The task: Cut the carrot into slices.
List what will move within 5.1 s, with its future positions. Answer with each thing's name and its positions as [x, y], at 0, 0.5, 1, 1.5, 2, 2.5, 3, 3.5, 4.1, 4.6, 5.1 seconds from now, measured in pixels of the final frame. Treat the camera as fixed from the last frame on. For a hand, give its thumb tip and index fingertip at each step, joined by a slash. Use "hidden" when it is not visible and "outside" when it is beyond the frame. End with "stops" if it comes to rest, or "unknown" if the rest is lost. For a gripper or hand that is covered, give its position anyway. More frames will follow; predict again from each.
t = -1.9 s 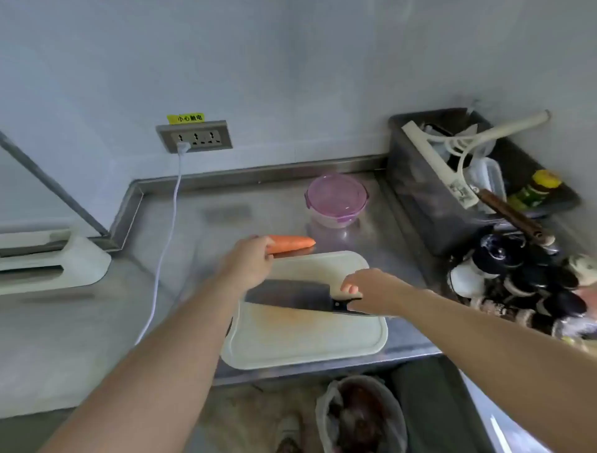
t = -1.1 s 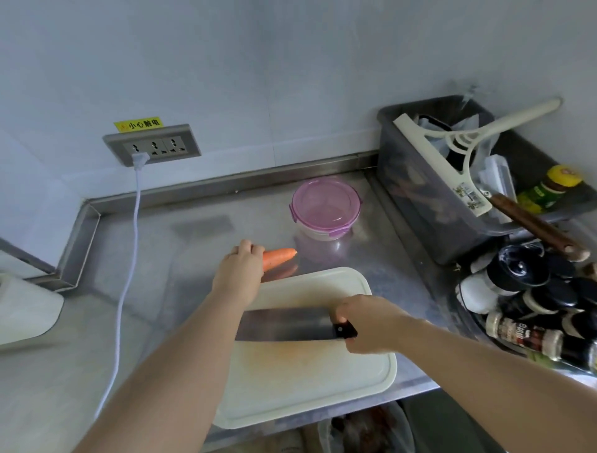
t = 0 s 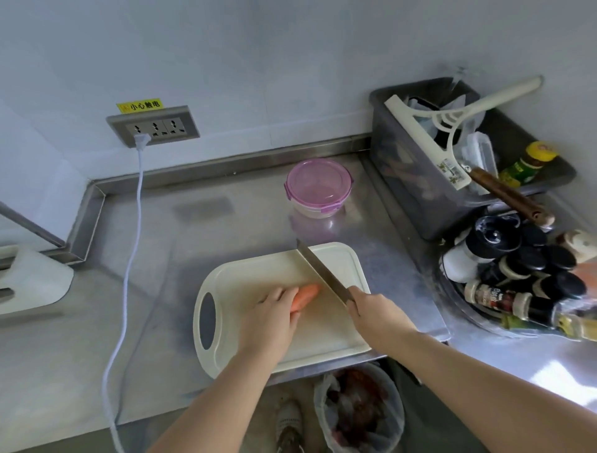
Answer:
carrot: [293, 303] [294, 303] [295, 303] [280, 302] [276, 304] [273, 307] [273, 307] [273, 307] [282, 303] [281, 299] [275, 321]
kitchen knife with black handle: [338, 287] [335, 294] [329, 292] [336, 280] [364, 269] [356, 271] [389, 268] [411, 267] [344, 286] [343, 283] [341, 289]
small carrot tip: hidden hidden hidden [320, 282] [321, 279] [335, 276] [352, 294] [385, 286] stops
left hand: [300, 303]/[299, 279] [298, 302]/[301, 280] [301, 301]/[300, 278] [286, 297]/[286, 275] [315, 279]/[316, 272] [324, 273]/[332, 271] [351, 290]/[355, 289] [361, 281]/[373, 278] [287, 306]/[287, 283] [283, 287]/[272, 284] [281, 328]/[282, 298]
right hand: [350, 296]/[349, 296] [350, 305]/[346, 300] [353, 314]/[343, 296] [358, 302]/[349, 287] [371, 276]/[370, 254] [376, 284]/[363, 263] [404, 289]/[395, 262] [429, 289]/[419, 262] [355, 298]/[350, 292] [354, 292]/[360, 304] [353, 301]/[353, 305]

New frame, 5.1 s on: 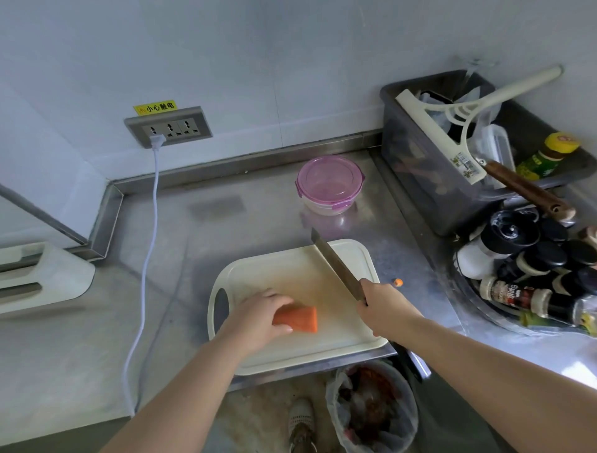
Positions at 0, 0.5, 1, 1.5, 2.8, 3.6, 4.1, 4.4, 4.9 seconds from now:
carrot: [287, 317] [311, 294] [315, 291] [316, 293] [318, 280] [329, 285] stops
kitchen knife with black handle: [353, 285] [352, 277] [348, 289] [343, 292] [332, 286] [342, 278] [362, 278] [363, 270] [382, 255]
round carrot slice: hidden hidden hidden hidden hidden [336, 272] [347, 269] [350, 264] [346, 263]
left hand: [293, 323]/[293, 294] [320, 297]/[312, 276] [320, 291]/[314, 274] [321, 293]/[314, 275] [321, 289]/[316, 276] [307, 276]/[299, 260] [352, 275]/[356, 263] [350, 264]/[353, 261] [346, 258]/[344, 260]
right hand: [365, 297]/[365, 301] [372, 294]/[365, 282] [368, 301]/[358, 289] [374, 317]/[352, 291] [358, 306]/[345, 292] [363, 289]/[359, 285] [376, 282]/[371, 272] [380, 266]/[372, 257] [392, 261]/[394, 264]

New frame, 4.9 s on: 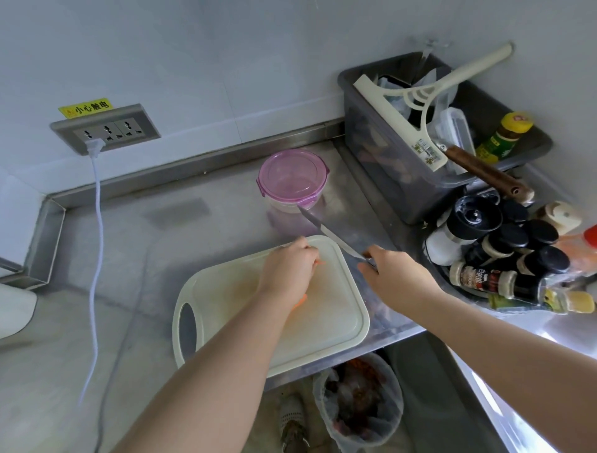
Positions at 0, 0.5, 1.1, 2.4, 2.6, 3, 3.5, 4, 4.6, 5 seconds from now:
carrot: [299, 303] [282, 308] [270, 313] [274, 302] [275, 301] [273, 304] [277, 315] stops
kitchen knife with black handle: [352, 252] [328, 280] [312, 286] [301, 291] [297, 289] [305, 289] [336, 273] [336, 263] [365, 253] [337, 268]
round carrot slice: [315, 264] [316, 280] stops
round carrot slice: hidden hidden hidden hidden hidden [294, 281] [322, 264] [319, 263] [323, 273] [317, 274]
left hand: [315, 257]/[314, 259] [300, 308]/[285, 279] [291, 301]/[280, 287] [289, 296]/[280, 285] [289, 296]/[280, 283] [292, 300]/[282, 287] [324, 276]/[330, 253] [321, 268]/[322, 251] [312, 272]/[315, 271] [285, 280]/[276, 265]
right hand: [361, 257]/[364, 260] [340, 288]/[335, 280] [332, 296]/[321, 282] [328, 304]/[317, 291] [324, 303]/[315, 298] [321, 295]/[321, 290] [351, 293]/[356, 278] [362, 290]/[359, 270] [362, 263]/[366, 249] [343, 276]/[339, 277]

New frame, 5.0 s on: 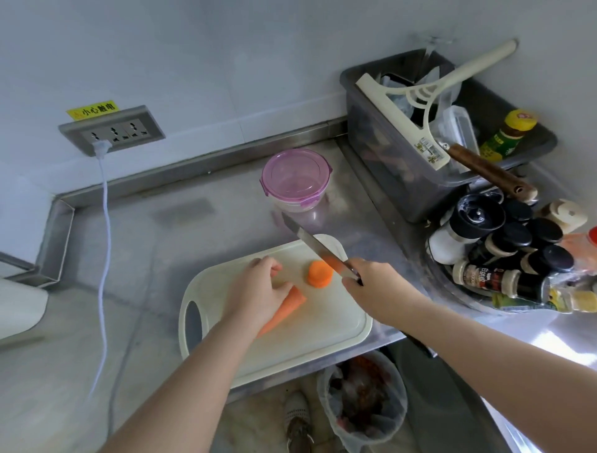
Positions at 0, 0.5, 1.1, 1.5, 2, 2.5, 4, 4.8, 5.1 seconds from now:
kitchen knife with black handle: [340, 266] [309, 294] [307, 295] [303, 293] [305, 293] [337, 268] [366, 249] [313, 292] [309, 300]
round carrot slice: hidden hidden hidden hidden hidden [322, 256] [319, 257] [320, 268] [320, 268]
left hand: [289, 278]/[280, 264] [292, 301]/[285, 287] [294, 299]/[283, 287] [295, 294]/[283, 286] [295, 299]/[285, 285] [328, 273]/[331, 241] [310, 264]/[309, 260] [292, 309]/[284, 289] [290, 306]/[282, 292]
right hand: [345, 274]/[341, 275] [334, 309]/[322, 299] [332, 311]/[326, 304] [323, 305]/[319, 305] [326, 306]/[321, 301] [359, 290]/[358, 273] [372, 260]/[374, 250] [328, 300]/[324, 295] [329, 311]/[322, 303]

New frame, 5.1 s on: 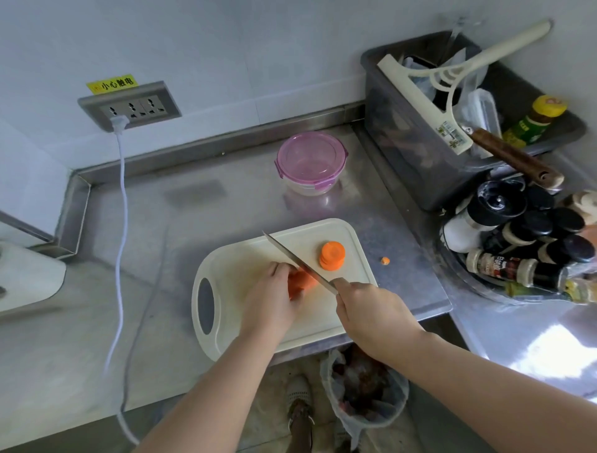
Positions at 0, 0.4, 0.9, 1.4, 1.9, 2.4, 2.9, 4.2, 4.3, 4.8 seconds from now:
carrot: [295, 285] [296, 285] [297, 284] [289, 286] [281, 284] stops
kitchen knife with black handle: [322, 280] [320, 281] [318, 280] [319, 275] [305, 278] [303, 279] [308, 280] [299, 282] stops
round carrot slice: hidden hidden hidden hidden [294, 266] [295, 268] [317, 273] stops
round carrot slice: hidden hidden hidden hidden hidden hidden hidden [283, 264] [282, 264] [272, 257]
left hand: [301, 286]/[294, 273] [301, 286]/[295, 273] [302, 285]/[296, 272] [294, 291]/[289, 272] [284, 287]/[281, 272] [284, 287]/[280, 275] [284, 287]/[280, 271] [283, 291]/[279, 277] stops
right hand: [342, 292]/[334, 284] [348, 300]/[337, 288] [350, 301]/[338, 287] [331, 284]/[334, 285] [329, 292]/[327, 292] [335, 296]/[322, 287] [322, 285]/[324, 284] [327, 297]/[316, 285] [325, 297]/[316, 286] [324, 302]/[316, 291]

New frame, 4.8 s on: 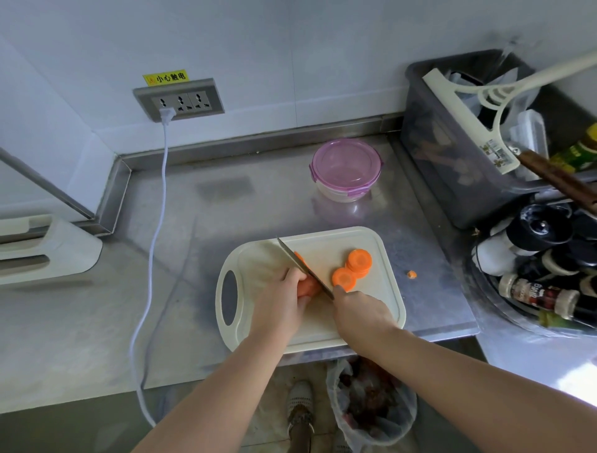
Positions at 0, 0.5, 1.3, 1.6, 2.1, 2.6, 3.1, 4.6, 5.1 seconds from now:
kitchen knife with black handle: [322, 287] [341, 280] [332, 289] [330, 289] [342, 279] [336, 283] [334, 288] [334, 286] [328, 288]
round carrot slice: [298, 257] [320, 242] [306, 258] [305, 258] [322, 240] [308, 249] [303, 255] [300, 251] hidden
round carrot slice: hidden hidden hidden [323, 277] [350, 265] stops
right hand: [347, 308]/[339, 296] [355, 292]/[359, 300] [365, 314]/[352, 297] [357, 311]/[347, 299] [355, 285]/[361, 303] [352, 292]/[354, 294] [358, 303]/[352, 293] [353, 299]/[351, 294] [350, 305]/[345, 297]

